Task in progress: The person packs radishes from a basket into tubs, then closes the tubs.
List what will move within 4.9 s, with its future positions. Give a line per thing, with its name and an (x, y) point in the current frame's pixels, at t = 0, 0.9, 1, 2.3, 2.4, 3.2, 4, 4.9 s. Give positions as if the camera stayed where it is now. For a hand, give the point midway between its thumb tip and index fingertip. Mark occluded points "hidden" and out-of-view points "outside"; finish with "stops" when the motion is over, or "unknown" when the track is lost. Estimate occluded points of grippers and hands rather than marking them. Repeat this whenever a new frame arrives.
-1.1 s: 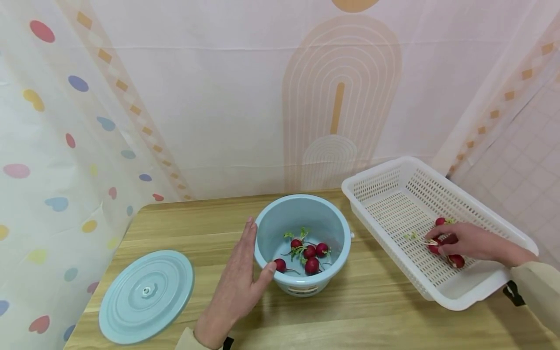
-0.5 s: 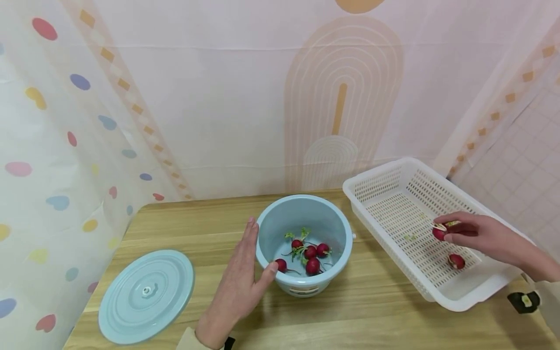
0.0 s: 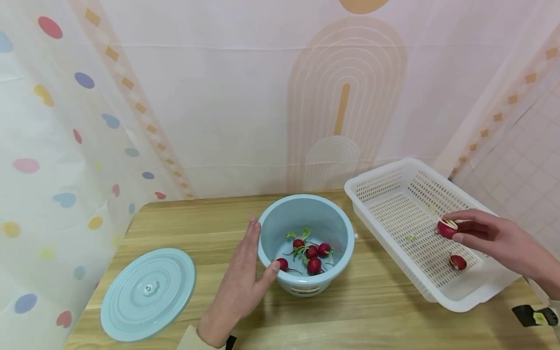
red radish with long pale stem: (447, 228) (442, 227) (440, 227) (386, 231) (378, 230) (329, 233) (309, 231) hidden
right hand: (435, 227) (431, 226) (429, 226) (376, 232) (368, 231) (317, 232) (291, 232) (297, 232)

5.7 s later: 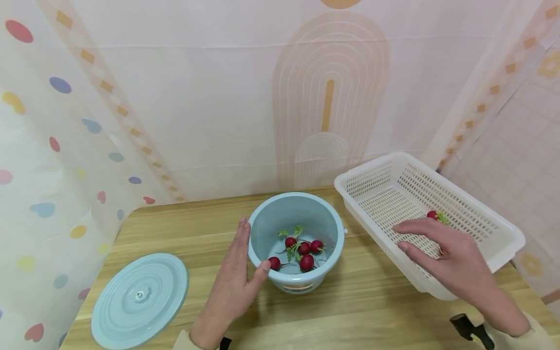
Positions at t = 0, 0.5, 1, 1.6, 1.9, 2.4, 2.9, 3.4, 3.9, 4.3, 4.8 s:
red radish with thin stem: (448, 252) (448, 252) (448, 252) (448, 252) (448, 252) (449, 252) (435, 253) (432, 252) (427, 243) (424, 236) (422, 232)
right hand: (382, 238) (422, 234) (428, 235) (427, 244) (428, 247) (430, 251) (418, 252) (413, 255) (410, 244) (410, 238) (410, 233)

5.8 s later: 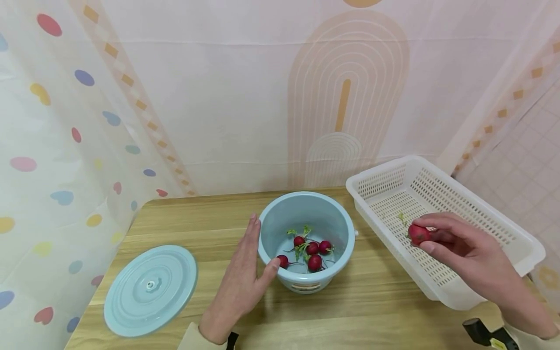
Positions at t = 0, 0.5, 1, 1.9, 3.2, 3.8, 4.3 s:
red radish with thin stem: (419, 233) (398, 234) (372, 231) (321, 231) (297, 268) stops
right hand: (405, 237) (384, 237) (356, 234) (305, 235) (416, 228) (440, 210) (435, 216)

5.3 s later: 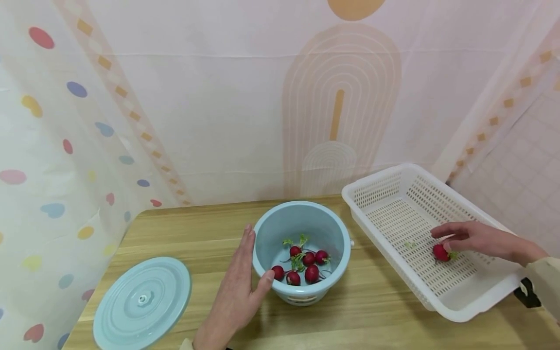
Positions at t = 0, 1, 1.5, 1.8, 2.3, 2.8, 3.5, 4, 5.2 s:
red radish with short green leaves: (442, 252) (439, 248) (460, 230) (472, 227) (474, 228) (456, 238) (392, 250) (341, 241) (302, 236)
right hand: (423, 236) (422, 247) (446, 228) (457, 225) (462, 225) (446, 235) (384, 253) (330, 244) (288, 238)

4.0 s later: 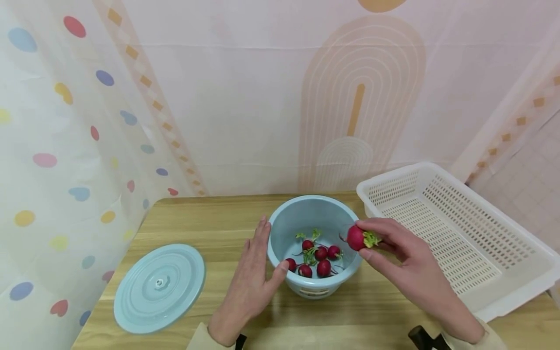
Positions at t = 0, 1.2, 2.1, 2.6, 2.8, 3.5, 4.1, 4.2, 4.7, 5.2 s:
red radish with short green leaves: (357, 237) (316, 231) (294, 252) stops
right hand: (346, 239) (302, 232) (317, 229) (311, 243) (290, 263) (224, 300) (189, 289) (186, 285) (184, 278) (187, 272)

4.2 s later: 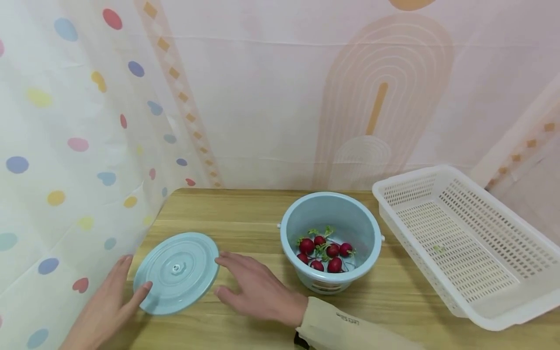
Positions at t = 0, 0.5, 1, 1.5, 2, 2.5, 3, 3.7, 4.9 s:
round light blue lid: (178, 269) (177, 269) (180, 269) (179, 263) (184, 261) (198, 257) (242, 248) (312, 234) (331, 229)
left hand: (129, 267) (137, 269) (141, 270) (132, 263) (128, 259) (138, 253) (173, 242) (244, 231) (270, 227)
right hand: (204, 271) (200, 265) (202, 259) (208, 251) (221, 244) (240, 242) (287, 235) (353, 219) (364, 216)

